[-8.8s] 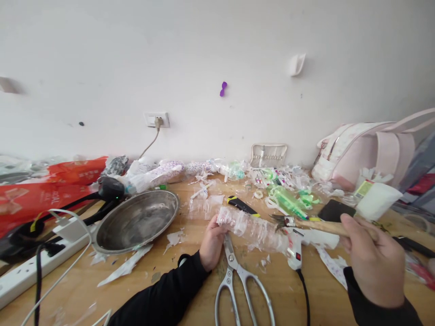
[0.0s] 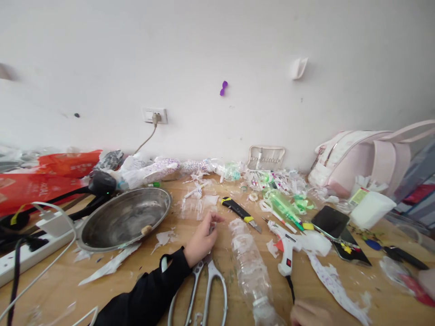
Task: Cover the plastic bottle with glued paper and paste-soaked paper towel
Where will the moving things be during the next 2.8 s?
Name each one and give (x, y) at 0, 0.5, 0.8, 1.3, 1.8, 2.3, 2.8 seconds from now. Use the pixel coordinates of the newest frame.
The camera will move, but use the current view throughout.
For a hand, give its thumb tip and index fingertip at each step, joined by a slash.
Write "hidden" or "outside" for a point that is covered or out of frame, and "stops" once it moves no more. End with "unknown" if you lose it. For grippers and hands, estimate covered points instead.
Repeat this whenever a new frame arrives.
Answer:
white paper towel roll: (372, 209) (364, 219) (359, 206) (353, 186) (240, 234) (222, 234) (198, 218)
white paper towel sheet: hidden hidden hidden hidden hidden (248, 222) (244, 210)
left hand: (217, 230)/(222, 222) (218, 229)/(219, 217) (217, 230)/(218, 217) (219, 227)/(220, 219) (229, 259)/(237, 223) (221, 229)/(232, 222) (202, 205)/(197, 193)

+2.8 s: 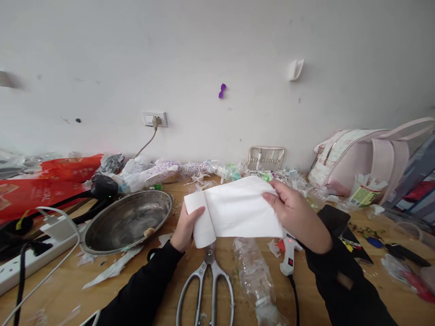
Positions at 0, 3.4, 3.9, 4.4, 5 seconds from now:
white paper towel roll: (200, 219) (206, 204) (208, 203) (208, 202) (208, 197)
white paper towel sheet: (245, 210) hidden hidden hidden (274, 201)
left hand: (203, 206)/(198, 195) (206, 211)/(202, 193) (205, 212)/(203, 192) (206, 214)/(206, 194) (265, 221)/(270, 203)

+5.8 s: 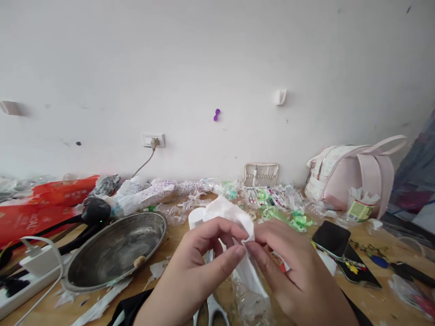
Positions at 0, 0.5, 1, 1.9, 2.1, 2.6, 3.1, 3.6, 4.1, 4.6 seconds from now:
white paper towel sheet: (230, 222) (250, 250) (245, 247) (244, 255) (244, 258) (247, 261) (250, 253) (249, 258) stops
left hand: (243, 247)/(245, 241) (242, 239)/(249, 244) (242, 243)/(246, 249) (240, 241)/(244, 248) (240, 241)/(244, 247) (243, 243)/(250, 244) (244, 248)/(262, 231) (247, 247)/(268, 231) (247, 248)/(270, 233) (246, 248)/(271, 234)
right hand: (251, 244)/(256, 262) (253, 240)/(251, 248) (254, 247)/(248, 251) (255, 248)/(247, 250) (255, 247)/(248, 251) (254, 246)/(251, 254) (256, 246)/(248, 249) (258, 248)/(256, 253) stops

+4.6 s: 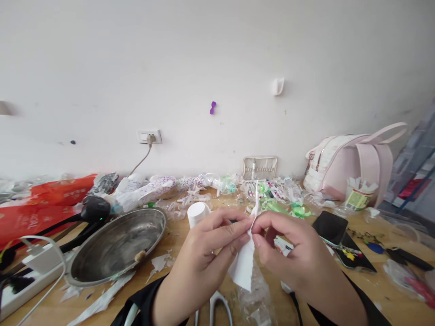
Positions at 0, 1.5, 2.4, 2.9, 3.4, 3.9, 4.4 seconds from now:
left hand: (243, 240)/(267, 225) (244, 239)/(265, 224) (245, 236)/(250, 234) (242, 230)/(245, 231) (238, 230)/(239, 238) stops
right hand: (258, 239)/(254, 246) (258, 238)/(255, 247) (259, 238)/(257, 248) (253, 226)/(245, 231) (247, 229)/(245, 243) (246, 231)/(245, 237) (247, 234)/(247, 238)

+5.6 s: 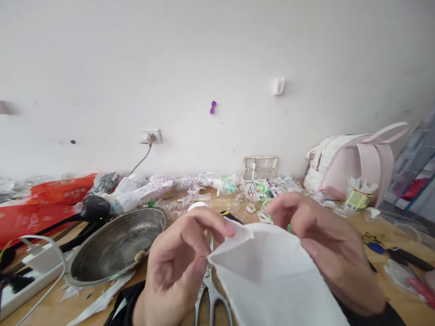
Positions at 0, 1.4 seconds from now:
white paper towel sheet: (272, 276) (223, 270)
left hand: (213, 251)/(208, 267) (231, 223)/(233, 225)

